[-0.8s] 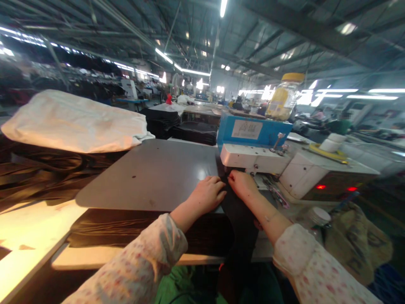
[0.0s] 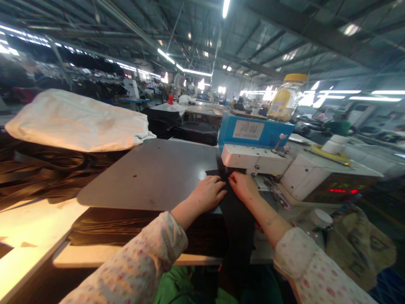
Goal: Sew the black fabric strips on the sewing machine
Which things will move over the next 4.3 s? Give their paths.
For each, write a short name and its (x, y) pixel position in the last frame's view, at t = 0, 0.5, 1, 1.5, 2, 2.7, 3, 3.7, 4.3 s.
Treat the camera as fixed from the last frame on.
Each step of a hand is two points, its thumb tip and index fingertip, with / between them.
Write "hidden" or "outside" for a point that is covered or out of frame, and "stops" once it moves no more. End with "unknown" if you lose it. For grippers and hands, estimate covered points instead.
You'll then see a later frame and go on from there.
black fabric strip: (240, 222) (239, 216) (236, 210) (233, 204) (231, 197) (229, 191) (227, 185) (217, 170) (210, 160)
left hand: (226, 191)/(227, 185) (227, 191)/(227, 185) (226, 191)/(227, 185) (227, 191)/(227, 185) (226, 191)/(228, 185) (227, 191)/(227, 184) (227, 192)/(227, 184) (226, 192)/(227, 184) (217, 182)/(222, 179)

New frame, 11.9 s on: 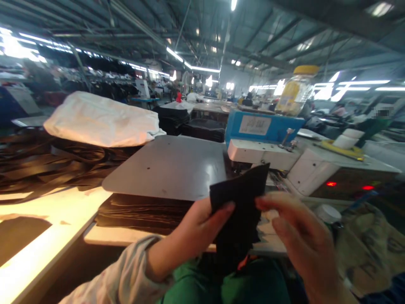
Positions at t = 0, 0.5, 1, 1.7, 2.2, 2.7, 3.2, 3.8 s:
black fabric strip: (239, 224) (236, 211) (239, 219) (245, 219) (247, 218) (245, 215) (244, 211) (242, 206)
left hand: (234, 210)/(243, 206) (218, 181)/(216, 164) (229, 191)/(231, 184) (231, 187)/(232, 180) stops
right hand: (270, 220)/(260, 202) (245, 179)/(242, 187) (237, 177)/(239, 181) (237, 172)/(237, 175) stops

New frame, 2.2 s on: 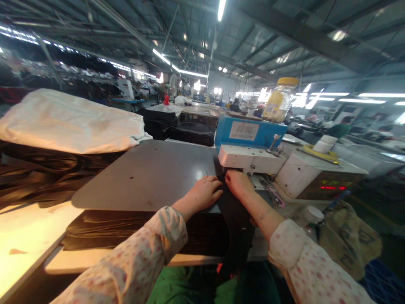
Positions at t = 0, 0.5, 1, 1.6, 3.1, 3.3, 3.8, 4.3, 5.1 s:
black fabric strip: (240, 225) (238, 223) (237, 218) (235, 213) (229, 198) (227, 195) (225, 189) (222, 181) (208, 162)

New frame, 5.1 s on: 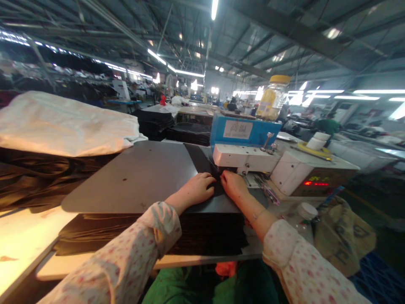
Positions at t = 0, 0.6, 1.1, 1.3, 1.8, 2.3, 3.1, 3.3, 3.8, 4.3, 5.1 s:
black fabric strip: (202, 162) (199, 156) (195, 155) (197, 168) (178, 217) (158, 231) (175, 229) (175, 229) (175, 229) hidden hidden
black fabric strip: hidden hidden hidden hidden hidden hidden hidden hidden hidden (226, 211) (232, 230)
left hand: (214, 188)/(217, 182) (209, 176)/(208, 174) (200, 175)/(199, 175) (204, 194)/(201, 198) (180, 271)/(183, 267) (79, 239)/(90, 228) outside outside (23, 277)/(51, 252) (220, 245)/(235, 217) (219, 194)/(217, 189)
right hand: (222, 177)/(222, 179) (222, 177)/(222, 179) (224, 198)/(220, 199) (227, 211)/(214, 222) (239, 295)/(229, 286) (228, 222)/(218, 215) (222, 223)/(219, 215) (222, 223)/(218, 216) (178, 262)/(171, 238) (234, 192)/(227, 194) (223, 180)/(226, 182)

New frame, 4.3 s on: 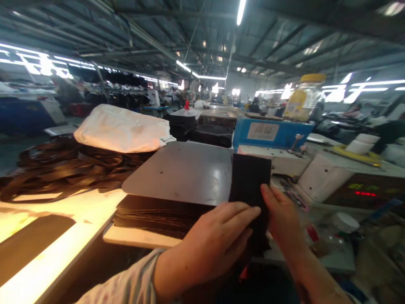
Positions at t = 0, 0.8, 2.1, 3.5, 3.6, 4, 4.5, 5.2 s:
black fabric strip: (249, 207) (254, 227) (254, 220) (248, 203) (248, 201) (246, 195) (244, 190) (241, 179)
left hand: (247, 230)/(261, 208) (242, 192)/(240, 187) (241, 189)/(240, 184) stops
right hand: (259, 188)/(251, 191) (246, 179)/(248, 182) (244, 177)/(245, 179) stops

